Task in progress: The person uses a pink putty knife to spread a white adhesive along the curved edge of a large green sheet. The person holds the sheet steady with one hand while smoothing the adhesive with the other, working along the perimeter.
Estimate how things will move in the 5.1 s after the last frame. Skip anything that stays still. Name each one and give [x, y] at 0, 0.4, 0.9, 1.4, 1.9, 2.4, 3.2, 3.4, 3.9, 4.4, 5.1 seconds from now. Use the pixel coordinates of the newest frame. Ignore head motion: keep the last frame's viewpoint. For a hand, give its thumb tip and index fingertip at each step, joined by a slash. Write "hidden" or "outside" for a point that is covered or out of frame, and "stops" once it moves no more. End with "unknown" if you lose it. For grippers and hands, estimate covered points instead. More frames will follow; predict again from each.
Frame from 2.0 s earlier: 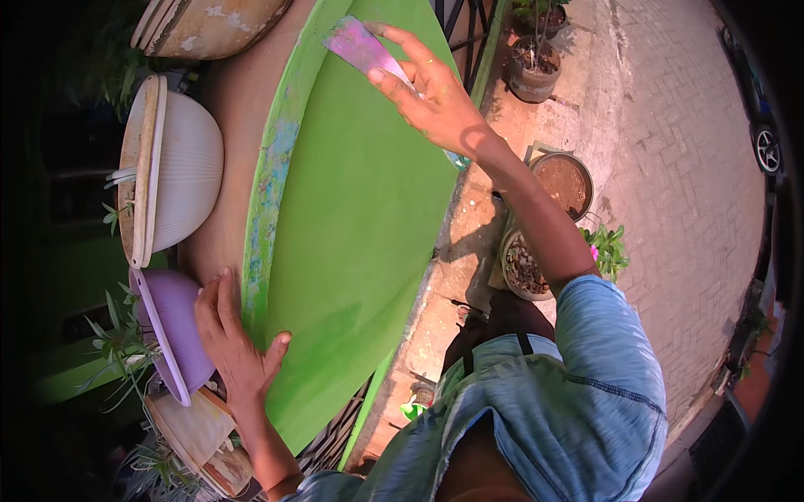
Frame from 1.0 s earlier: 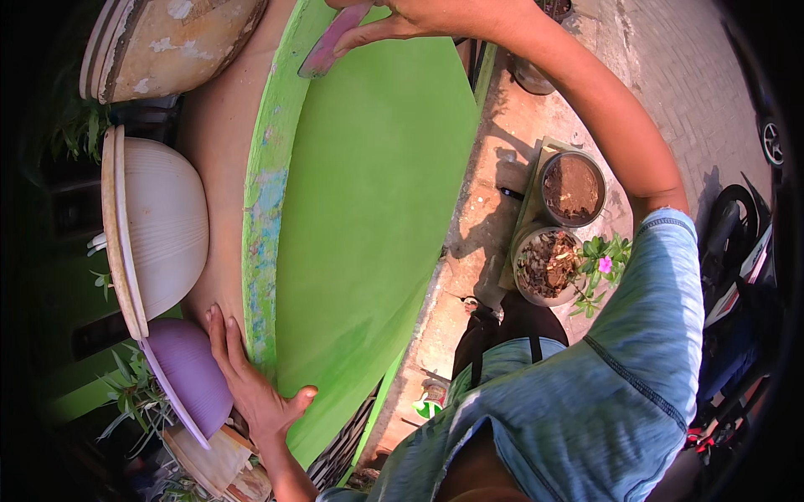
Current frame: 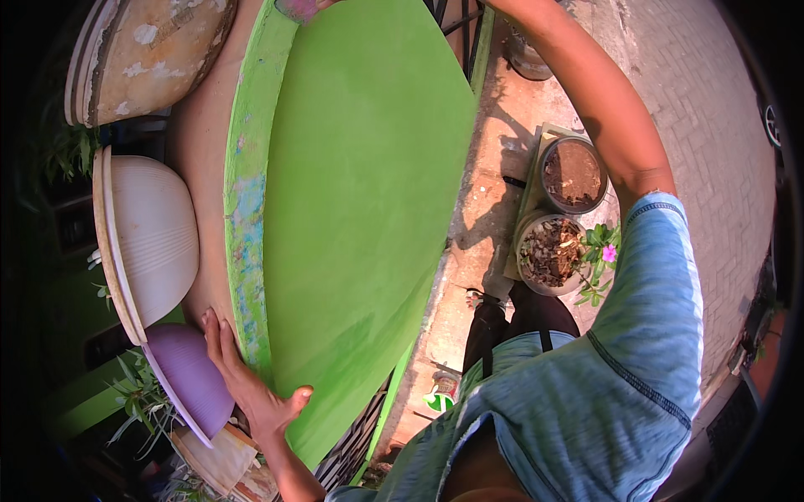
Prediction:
pink putty knife with teal handle: [300, 8] [304, 14] [294, 26] [289, 25] [282, 23] [286, 27] [281, 46] [294, 39] [278, 28] [289, 23] [283, 14]
right hand: [329, 3]/outside [330, 1]/outside [322, 26]/outside [308, 36]/outside [298, 37]/outside [305, 46]/outside [290, 66]/[306, 4] [307, 61]/[309, 2] [306, 39]/outside [304, 40]/outside [306, 32]/outside

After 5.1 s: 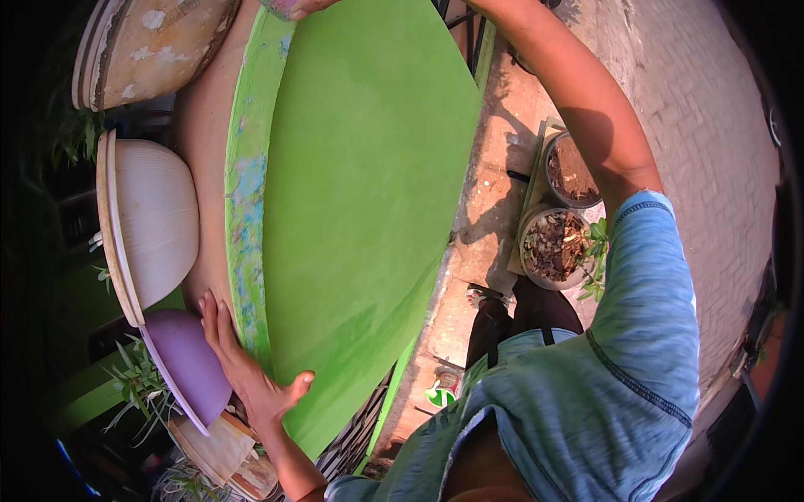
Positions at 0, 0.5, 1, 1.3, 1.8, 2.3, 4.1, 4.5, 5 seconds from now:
pink putty knife with teal handle: [285, 5] [282, 9] [276, 10] [277, 13] [286, 24] [295, 26] [443, 180] [313, 234] [318, 214]
right hand: [307, 22]/outside [303, 11]/outside [295, 23]/outside [297, 19]/outside [286, 52]/outside [296, 54]/outside [442, 148]/[425, 133] [298, 238]/[280, 191] [291, 211]/[278, 161]

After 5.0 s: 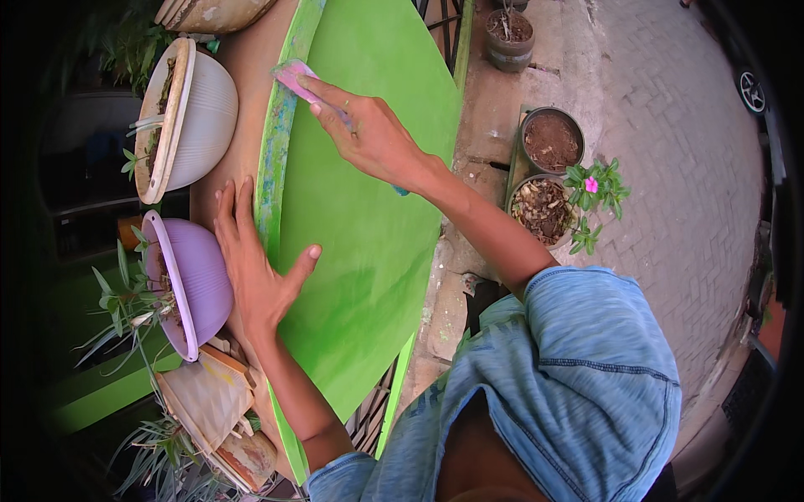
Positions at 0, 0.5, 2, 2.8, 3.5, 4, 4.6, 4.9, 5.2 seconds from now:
pink putty knife with teal handle: [334, 113] [338, 61] [344, 86] [343, 81] [345, 40] [345, 41] [346, 41] [347, 18] [347, 27]
right hand: [315, 102]/[307, 76] [316, 69]/[310, 45] [317, 81]/[304, 55] [315, 70]/[302, 38] [322, 41]/[312, 13] [321, 35]/[310, 12] [323, 34]/[311, 11] [327, 23]/[315, 4] [323, 26]/[313, 6]

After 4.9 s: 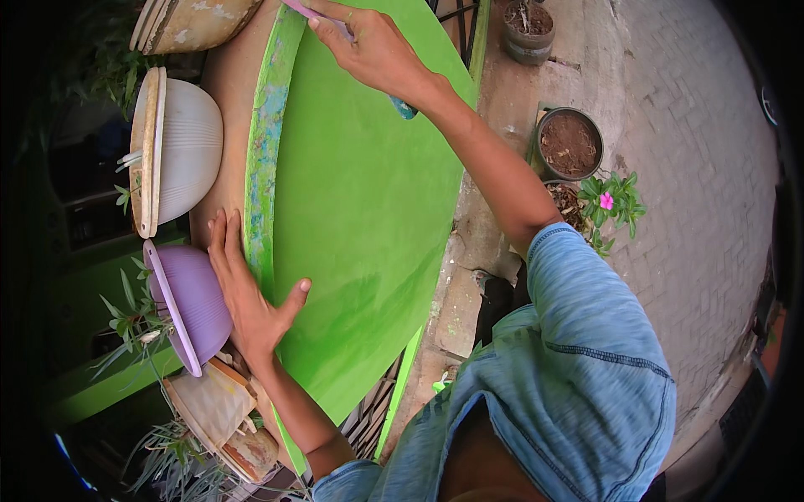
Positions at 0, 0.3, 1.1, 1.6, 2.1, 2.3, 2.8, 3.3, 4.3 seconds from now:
pink putty knife with teal handle: [340, 30] [340, 42] [334, 23] [343, 17] [348, 23] [349, 28] [353, 18] [361, 19] outside
right hand: [317, 38]/[304, 15] [311, 43]/[302, 18] [314, 34]/[307, 11] [313, 16]/outside [320, 12]/outside [323, 8]/outside [334, 7]/outside [338, 8]/outside outside

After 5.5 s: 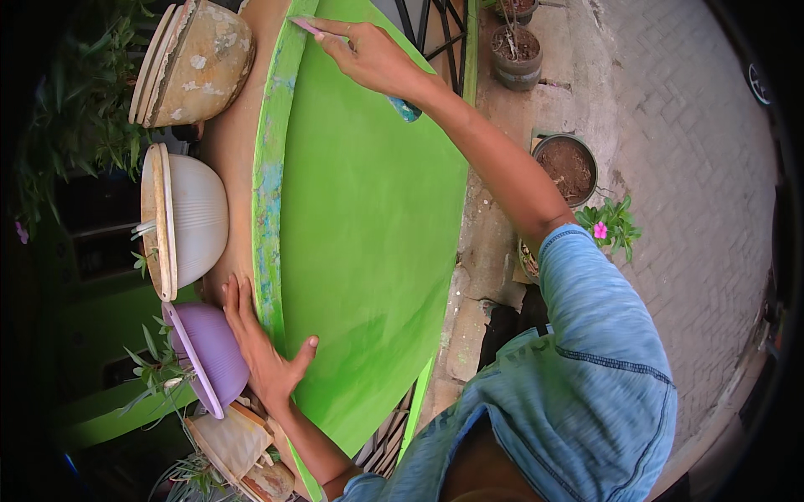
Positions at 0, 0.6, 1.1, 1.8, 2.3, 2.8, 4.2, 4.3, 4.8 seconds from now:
pink putty knife with teal handle: [347, 45] [355, 31] [375, 1] [375, 2] outside outside [358, 33] [358, 5] [368, 14]
right hand: [318, 33]/[302, 13] [325, 13]/outside outside outside outside outside [333, 12]/outside outside outside

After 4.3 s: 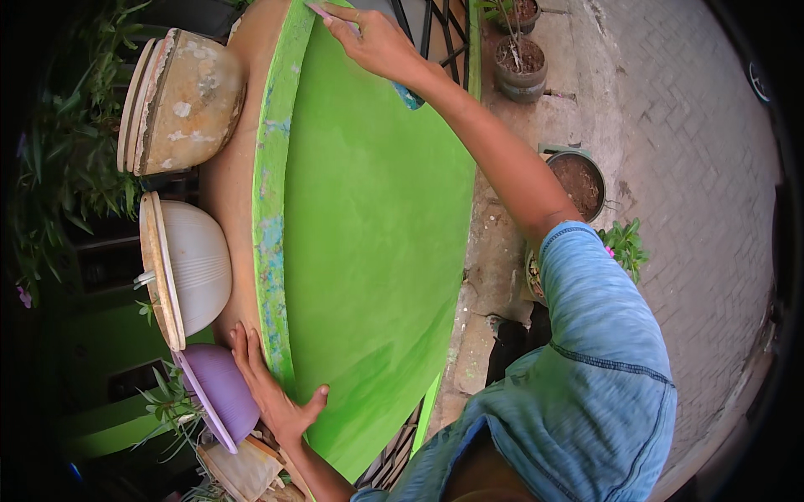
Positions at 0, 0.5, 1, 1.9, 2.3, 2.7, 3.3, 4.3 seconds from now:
pink putty knife with teal handle: [354, 31] [365, 43] [488, 256] [323, 254] [330, 264] [324, 253] [327, 245] [328, 233]
left hand: [326, 382]/[247, 332] [328, 379]/[249, 329] [328, 372]/[250, 321] [283, 341]/[244, 290] [290, 345]/[244, 289] [293, 347]/[244, 292] [294, 351]/[244, 292] [295, 357]/[240, 293]
right hand: [328, 26]/[318, 11] [325, 27]/[314, 10] [478, 232]/[465, 238] [317, 264]/[304, 226] [321, 268]/[308, 226] [315, 259]/[302, 218] [319, 246]/[304, 206] [318, 237]/[304, 196]

